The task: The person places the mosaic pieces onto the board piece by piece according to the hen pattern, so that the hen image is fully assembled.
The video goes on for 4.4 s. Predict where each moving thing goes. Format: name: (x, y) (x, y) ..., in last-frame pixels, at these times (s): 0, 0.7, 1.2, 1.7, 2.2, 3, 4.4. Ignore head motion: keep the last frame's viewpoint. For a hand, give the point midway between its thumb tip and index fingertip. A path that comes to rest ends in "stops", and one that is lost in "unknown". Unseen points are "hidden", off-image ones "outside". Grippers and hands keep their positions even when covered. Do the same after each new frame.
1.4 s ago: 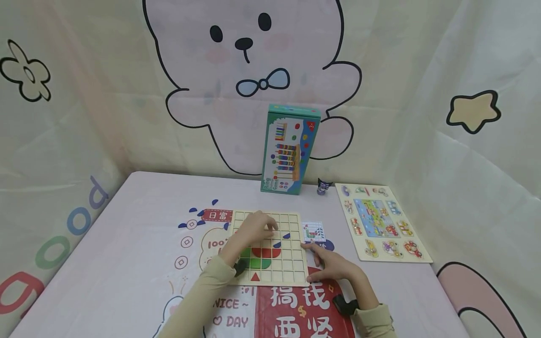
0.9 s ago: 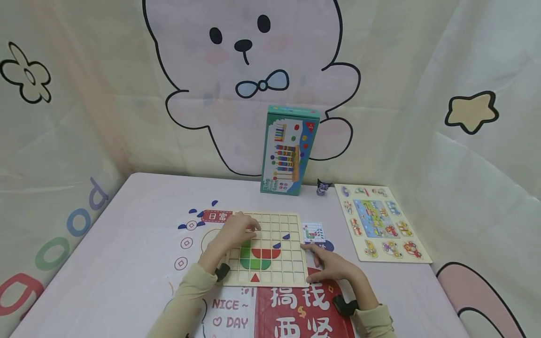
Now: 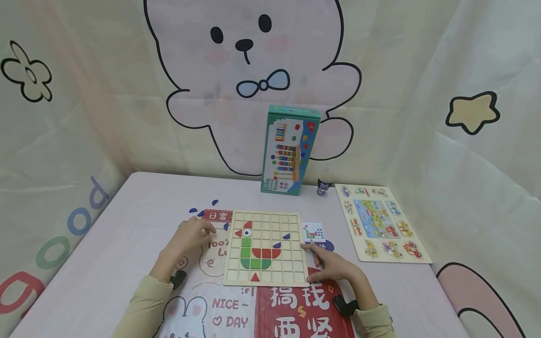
blue semicircle mosaic piece: (181, 225) (178, 224) (176, 223) (176, 224) (185, 225) (217, 226) (269, 236)
left hand: (216, 237) (192, 232) (182, 226) (177, 226) (187, 227) (221, 230) (275, 240)

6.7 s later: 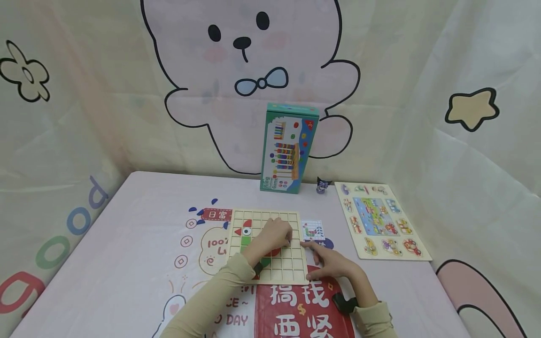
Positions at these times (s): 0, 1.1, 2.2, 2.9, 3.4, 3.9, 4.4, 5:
left hand: (294, 245) (283, 240) (230, 224) (201, 217) (198, 214) (192, 209) (190, 209) (199, 211)

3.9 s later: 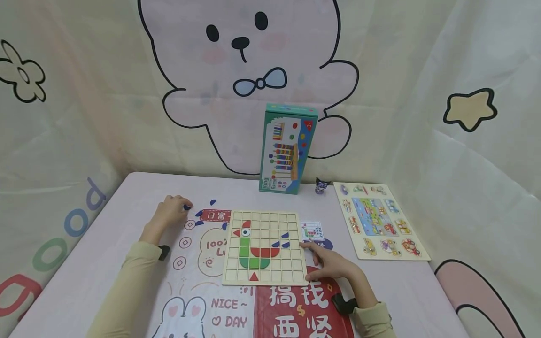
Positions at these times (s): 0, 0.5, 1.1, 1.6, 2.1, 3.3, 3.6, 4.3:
blue semicircle mosaic piece: (187, 207) (186, 208) (195, 210) (210, 214) (226, 220) (262, 238) (269, 243) (285, 250)
left hand: (191, 210) (189, 210) (198, 212) (215, 216) (232, 219) (268, 239) (276, 245) (290, 253)

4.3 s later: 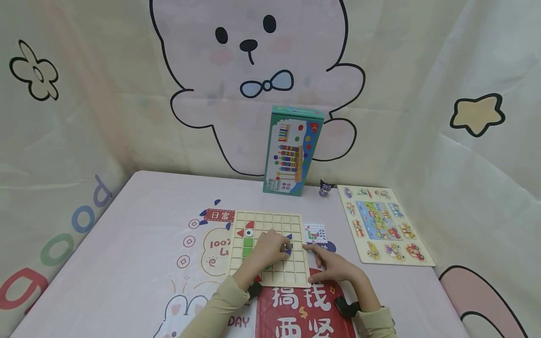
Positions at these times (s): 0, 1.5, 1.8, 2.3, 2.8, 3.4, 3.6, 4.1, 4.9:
left hand: (293, 254) (296, 257) (296, 257) (291, 252) (269, 243) (236, 227) (229, 223) (214, 214) (206, 213)

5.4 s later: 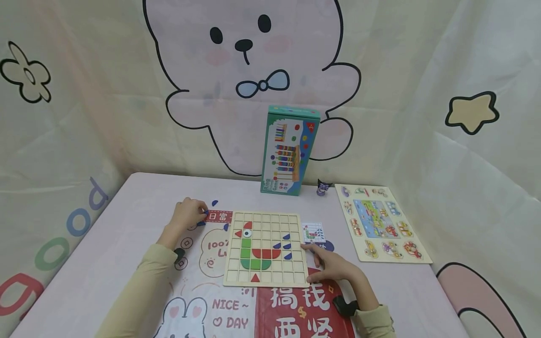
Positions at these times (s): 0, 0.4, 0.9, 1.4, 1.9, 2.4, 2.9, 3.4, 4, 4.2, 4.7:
blue semicircle mosaic piece: (205, 211) (218, 216) (237, 221) (255, 227) (272, 230) (283, 231) (292, 233) (296, 235) stops
left hand: (209, 214) (222, 216) (241, 222) (260, 229) (276, 233) (287, 234) (296, 235) (301, 237) (301, 241) (301, 241) (296, 239)

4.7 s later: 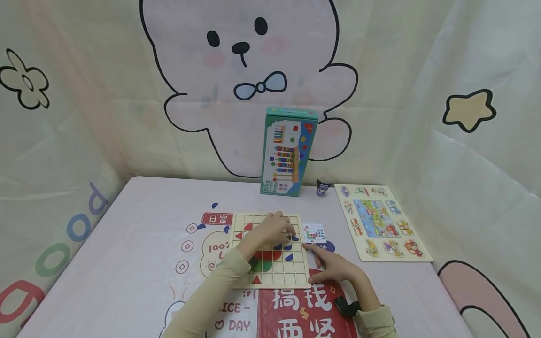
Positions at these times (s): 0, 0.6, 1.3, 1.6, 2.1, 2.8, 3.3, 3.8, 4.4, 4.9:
blue semicircle mosaic piece: (214, 205) (214, 205) (214, 205) (213, 205) (211, 205) (209, 205) (209, 207) (215, 210) (230, 214) (248, 222)
left hand: (297, 240) (279, 235) (250, 222) (237, 217) (226, 213) (213, 207) (213, 209) (220, 212) (235, 216) (253, 224)

